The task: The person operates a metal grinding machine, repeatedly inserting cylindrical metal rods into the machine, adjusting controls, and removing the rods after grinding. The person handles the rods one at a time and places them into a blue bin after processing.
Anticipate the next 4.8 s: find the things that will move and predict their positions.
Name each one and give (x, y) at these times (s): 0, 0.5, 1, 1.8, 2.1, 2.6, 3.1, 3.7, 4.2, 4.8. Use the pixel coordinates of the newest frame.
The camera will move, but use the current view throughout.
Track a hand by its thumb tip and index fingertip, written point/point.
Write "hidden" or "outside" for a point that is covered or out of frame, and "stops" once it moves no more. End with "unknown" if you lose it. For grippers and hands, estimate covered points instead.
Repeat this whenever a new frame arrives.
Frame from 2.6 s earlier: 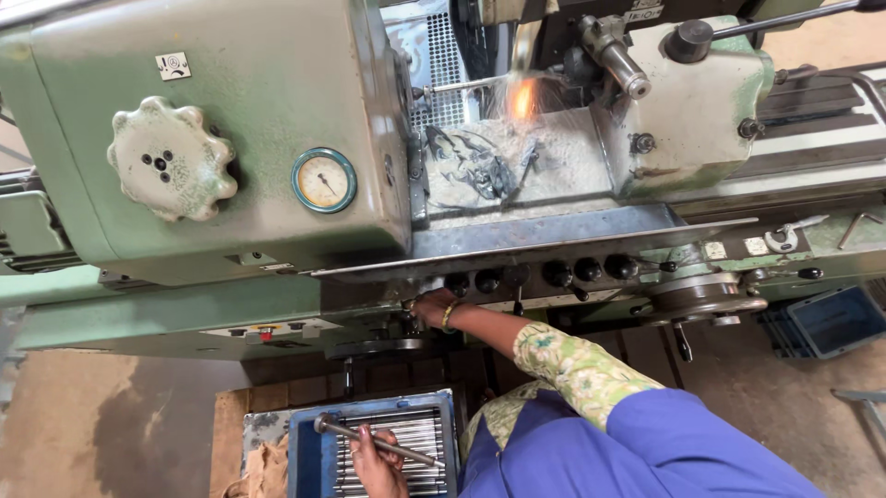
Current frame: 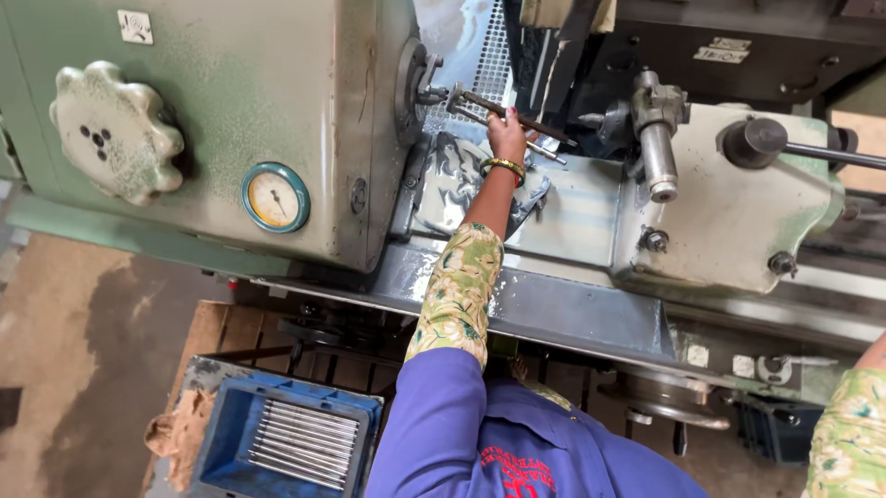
shiny ground steel rod: (512, 138) (499, 129) (501, 121) (466, 155) (243, 272) (320, 290) (308, 319) (281, 398) (299, 411) hidden
dark steel rod: (515, 118) (505, 116) (506, 108) (504, 99) hidden hidden hidden hidden hidden hidden
round metal clamp collar with pin: (454, 107) (446, 120) (456, 117) (283, 178) (180, 214) (279, 263) (293, 282) (282, 373) (301, 387) (290, 419)
round metal clamp collar with pin: (457, 93) (443, 103) (441, 100) (432, 95) hidden hidden hidden hidden hidden hidden
small metal hex key: hidden hidden hidden outside (747, 343) (517, 415) (477, 362) (316, 367) (325, 370) (302, 392)
tailstock lever with black hub: hidden hidden (875, 163) (862, 117) hidden hidden hidden hidden hidden hidden
left hand: (513, 105)/(513, 109) (497, 106)/(499, 112) (497, 97)/(498, 102) (484, 150)/(468, 131) (273, 254)/(287, 248) (316, 270)/(330, 269) (314, 321)/(306, 311) (289, 375)/(296, 371) (312, 384)/(316, 384) (281, 420)/(294, 412)

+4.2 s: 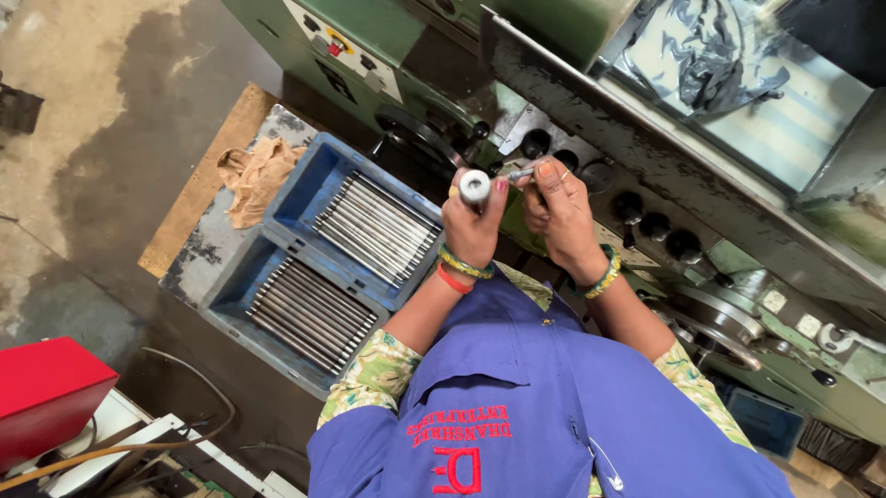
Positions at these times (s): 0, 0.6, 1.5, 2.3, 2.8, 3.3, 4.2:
round metal clamp collar with pin: (475, 185) (458, 210) (543, 152) (516, 184) (511, 188) (490, 198) (526, 162)
small metal hex key: (521, 174) (479, 188) (583, 168) (548, 191) (543, 194) (521, 202) (567, 177)
left hand: (503, 182)/(492, 189) (464, 202)/(459, 207) (288, 183)/(317, 173) (400, 247)/(368, 252) (276, 271)/(254, 260) (289, 277)/(261, 266) (476, 178)/(485, 148)
right hand: (547, 165)/(525, 186) (490, 175)/(492, 191) (572, 165)/(579, 154) (535, 189)/(546, 187) (530, 192)/(539, 190) (513, 206)/(521, 201) (558, 178)/(565, 170)

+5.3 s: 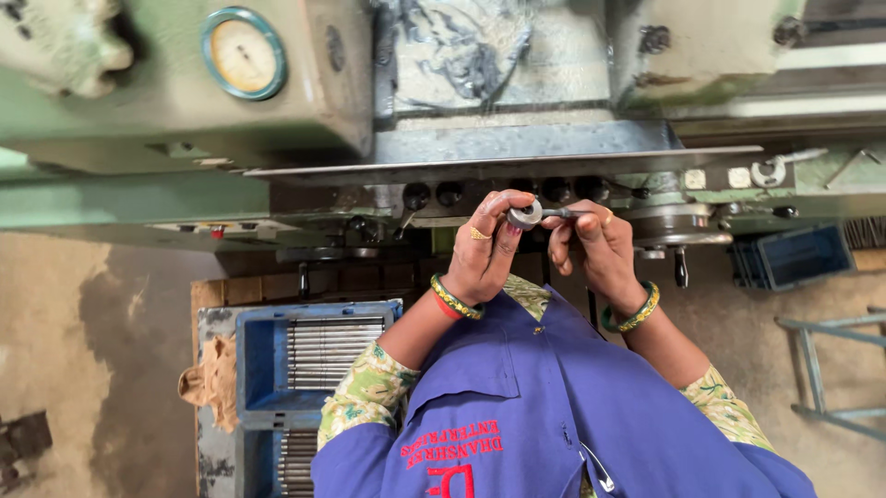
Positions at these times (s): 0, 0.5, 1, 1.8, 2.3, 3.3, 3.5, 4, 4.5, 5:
dark steel rod: hidden hidden hidden (389, 172) (384, 171) (395, 174) (394, 171) (400, 172) (403, 171) (409, 174)
round metal clamp collar with pin: (525, 213) (580, 229) (586, 233) (396, 135) (387, 137) (406, 142) (407, 142) (415, 144) (422, 146) (428, 149)
small metal hex key: (561, 213) (594, 232) (602, 236) (632, 173) (630, 152) stops
left hand: (515, 223)/(524, 197) (567, 234)/(575, 213) (581, 244)/(590, 217) (399, 170)/(389, 150) (394, 173)/(377, 147) (397, 176)/(384, 149) (397, 176)/(382, 147) (399, 179)/(384, 147) (402, 181)/(390, 148) (404, 185)/(394, 149)
right hand: (589, 216)/(550, 226) (610, 216)/(602, 256) (616, 229)/(597, 249) (619, 185)/(616, 162) (619, 162)/(622, 130) (615, 157)/(616, 126) (615, 156)/(617, 126) (615, 152)/(622, 120) (615, 153)/(626, 119) (616, 155)/(630, 119)

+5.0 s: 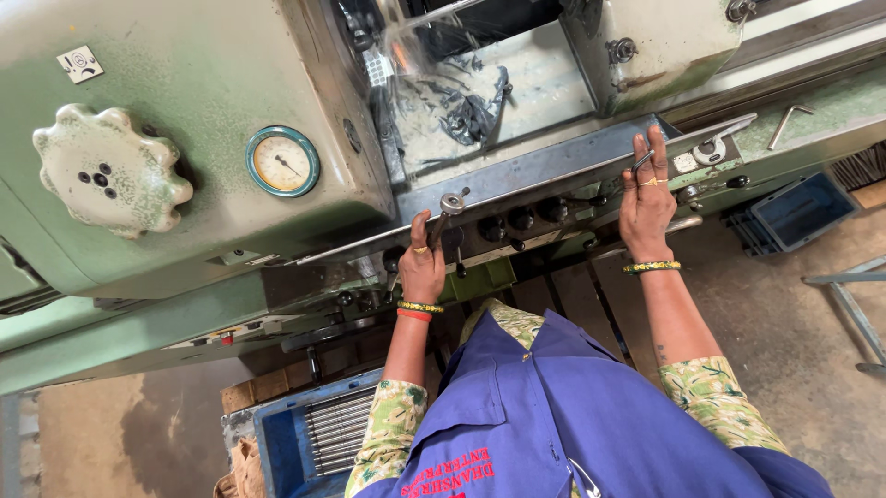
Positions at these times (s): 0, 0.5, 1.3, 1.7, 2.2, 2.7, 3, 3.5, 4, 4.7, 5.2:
round metal clamp collar with pin: (451, 203) (450, 204) (445, 201) (443, 201) (439, 200) (433, 203) (430, 203) (423, 201) (421, 200) (426, 201) (429, 203)
left hand: (435, 241)/(421, 211) (435, 239)/(417, 210) (433, 237)/(412, 209) stops
right hand: (631, 168)/(636, 135) (630, 169)/(634, 134) (628, 173)/(633, 139) (630, 177)/(634, 142) (629, 179)/(631, 143) (629, 181)/(631, 145) stops

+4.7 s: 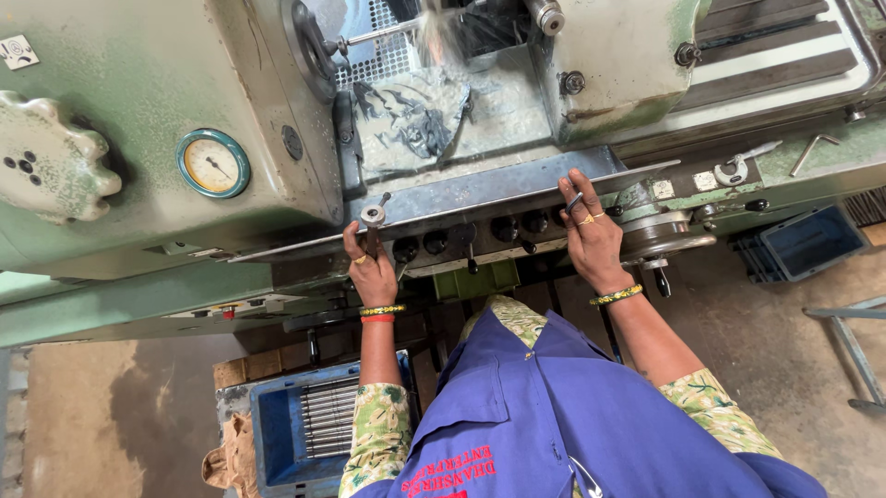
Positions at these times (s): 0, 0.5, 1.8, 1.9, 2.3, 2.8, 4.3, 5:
round metal clamp collar with pin: (372, 214) (377, 216) (389, 217) (391, 218) stops

